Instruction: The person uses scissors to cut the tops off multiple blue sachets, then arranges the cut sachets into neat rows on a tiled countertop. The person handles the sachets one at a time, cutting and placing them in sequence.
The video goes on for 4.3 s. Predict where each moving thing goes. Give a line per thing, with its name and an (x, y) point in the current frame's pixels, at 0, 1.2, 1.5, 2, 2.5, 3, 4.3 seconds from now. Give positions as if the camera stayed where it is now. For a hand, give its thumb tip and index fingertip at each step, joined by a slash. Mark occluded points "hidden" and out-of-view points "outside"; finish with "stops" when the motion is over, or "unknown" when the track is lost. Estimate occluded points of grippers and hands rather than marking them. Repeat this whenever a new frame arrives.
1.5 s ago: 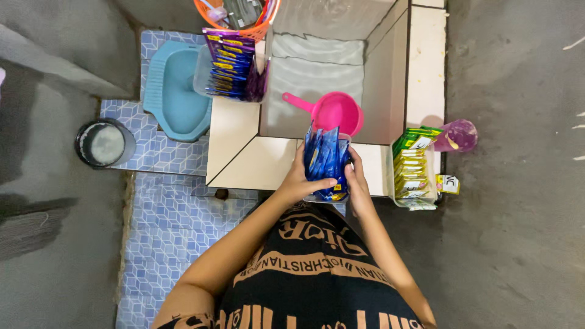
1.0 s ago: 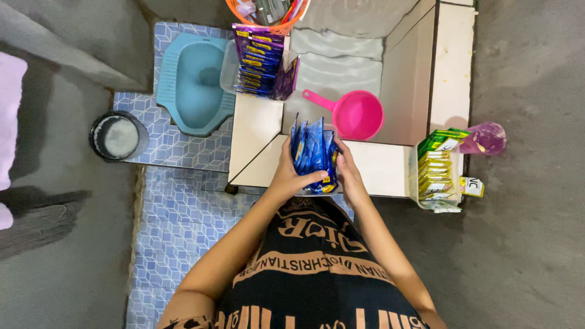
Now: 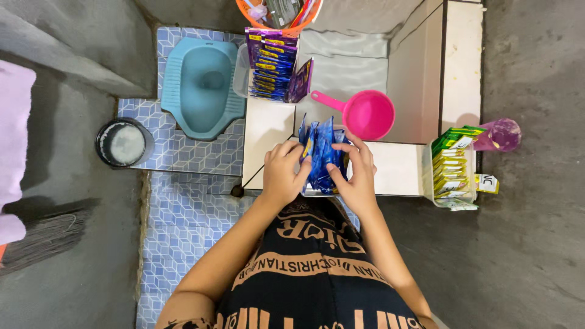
left hand: (309, 161)/(305, 149) (402, 181)/(389, 162) (399, 181)/(384, 163) (399, 184)/(392, 168) (406, 193)/(407, 174) (305, 179)/(309, 162) (279, 148)/(277, 150)
right hand: (328, 168)/(334, 148) (393, 180)/(420, 164) (390, 179)/(410, 162) (391, 175)/(412, 160) (390, 177)/(411, 159) (342, 181)/(338, 172) (328, 165)/(333, 141)

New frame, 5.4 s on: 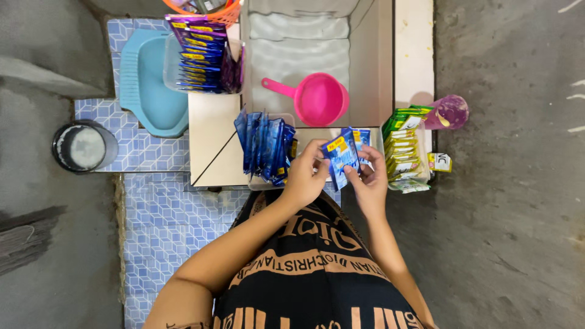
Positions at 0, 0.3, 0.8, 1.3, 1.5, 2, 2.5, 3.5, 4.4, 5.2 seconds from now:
blue Klin sachet: (342, 159) (352, 156) (352, 149) (351, 148) (350, 149) (356, 151) stops
blue Klin sachet: hidden hidden hidden hidden hidden hidden hidden (278, 145) (323, 151) (318, 152)
left hand: (326, 164)/(326, 147) (348, 168)/(341, 141) (347, 163)/(336, 139) (348, 168)/(341, 146) (348, 176)/(345, 151) (269, 167)/(273, 159) (248, 151)/(243, 146) (286, 163)/(281, 137) (337, 167)/(309, 144) (340, 170)/(317, 146)
right hand: (346, 170)/(363, 149) (353, 170)/(361, 157) (349, 173)/(360, 151) (342, 173)/(359, 151) (342, 172)/(361, 150) (295, 173)/(288, 161) (258, 145)/(245, 129) (320, 148)/(325, 135) (331, 170)/(347, 150) (326, 172)/(337, 150)

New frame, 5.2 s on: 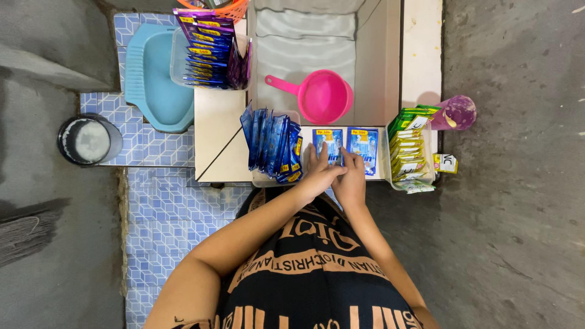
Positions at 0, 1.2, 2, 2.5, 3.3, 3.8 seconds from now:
blue Klin sachet: (327, 149) (279, 165) (279, 165) (279, 165) hidden hidden
blue Klin sachet: hidden hidden (238, 136) (306, 146) (333, 149) (330, 148)
left hand: (346, 168)/(323, 144) (261, 154)/(254, 143) (220, 146)/(221, 145) (285, 145)/(283, 124) (330, 167)/(316, 146) (331, 164)/(314, 143)
right hand: (332, 169)/(343, 148) (280, 151)/(286, 127) (263, 148)/(267, 115) (312, 149)/(319, 143) (336, 161)/(351, 145) (331, 162)/(348, 144)

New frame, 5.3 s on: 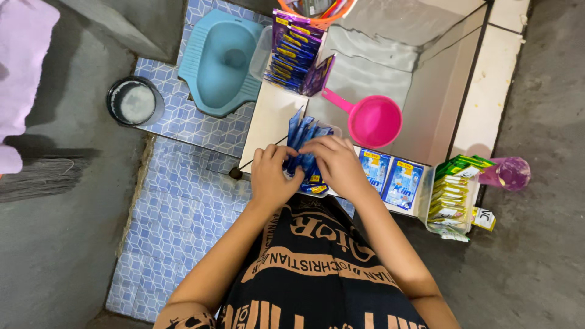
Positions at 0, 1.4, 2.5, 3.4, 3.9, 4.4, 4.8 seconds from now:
blue Klin sachet: hidden (390, 175) (380, 171) (376, 179) (376, 179) (376, 179) hidden
blue Klin sachet: hidden hidden hidden hidden (315, 144) (350, 153) (378, 175)
left hand: (299, 169)/(294, 156) (371, 192)/(364, 159) (361, 185)/(352, 158) (300, 176)/(297, 154) (300, 163)/(302, 156) (330, 167)/(330, 145) (358, 195)/(364, 160)
right hand: (318, 159)/(304, 152) (378, 183)/(390, 177) (362, 185)/(390, 168) (322, 164)/(307, 155) (319, 155)/(318, 153) (363, 155)/(364, 147) (375, 186)/(391, 173)

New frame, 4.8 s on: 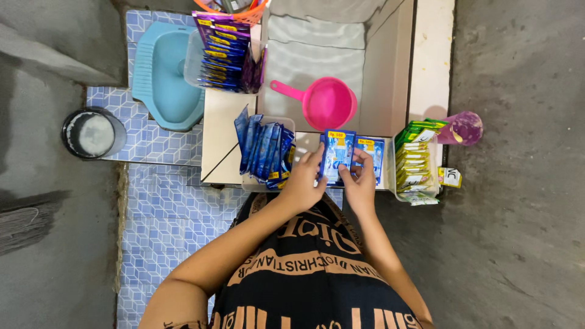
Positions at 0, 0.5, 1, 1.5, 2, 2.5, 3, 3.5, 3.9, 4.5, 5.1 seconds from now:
blue Klin sachet: hidden hidden hidden hidden hidden (260, 146) (318, 146) (367, 159) (372, 156) (365, 155) (362, 156)
left hand: (325, 180)/(322, 144) (337, 180)/(318, 146) (334, 177)/(318, 146) (331, 187)/(332, 160) (261, 181)/(250, 159) (252, 167)/(249, 163) (307, 165)/(298, 136) (355, 180)/(348, 143) (371, 187)/(363, 152) (369, 184)/(369, 156) (342, 182)/(338, 160)
right hand: (341, 167)/(353, 151) (338, 168)/(355, 149) (334, 169)/(350, 151) (337, 166)/(347, 150) (281, 161)/(267, 158) (270, 153)/(267, 150) (334, 146)/(337, 134) (370, 169)/(384, 154) (371, 176)/(379, 156) (365, 174)/(375, 150) (362, 170)/(377, 148)

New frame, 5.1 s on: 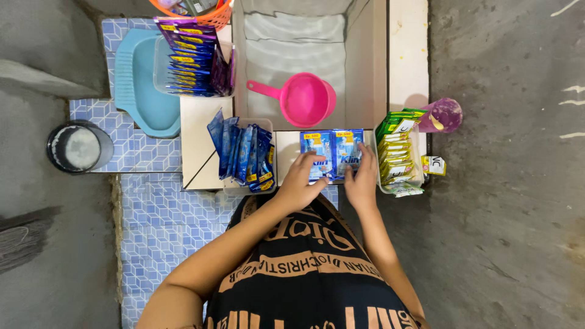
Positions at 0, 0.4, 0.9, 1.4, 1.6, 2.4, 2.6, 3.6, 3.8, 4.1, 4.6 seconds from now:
blue Klin sachet: hidden hidden hidden (266, 141) (290, 141) (324, 156) (322, 156) (311, 160) stops
left hand: (327, 180)/(322, 158) (279, 176)/(286, 162) (238, 179)/(235, 173) (239, 156)/(225, 126) (269, 162)/(253, 129) (329, 183)/(306, 150) (331, 183)/(307, 151) (291, 184)/(291, 166) (255, 182)/(246, 166) (251, 191)/(227, 164) (259, 184)/(229, 158)
right hand: (349, 167)/(362, 143) (310, 166)/(303, 154) (255, 165)/(240, 161) (277, 140)/(278, 138) (300, 141)/(301, 135) (331, 165)/(342, 149) (330, 165)/(341, 149) (316, 160)/(317, 148) (283, 168)/(276, 156) (257, 170)/(241, 160) (281, 157)/(282, 154)

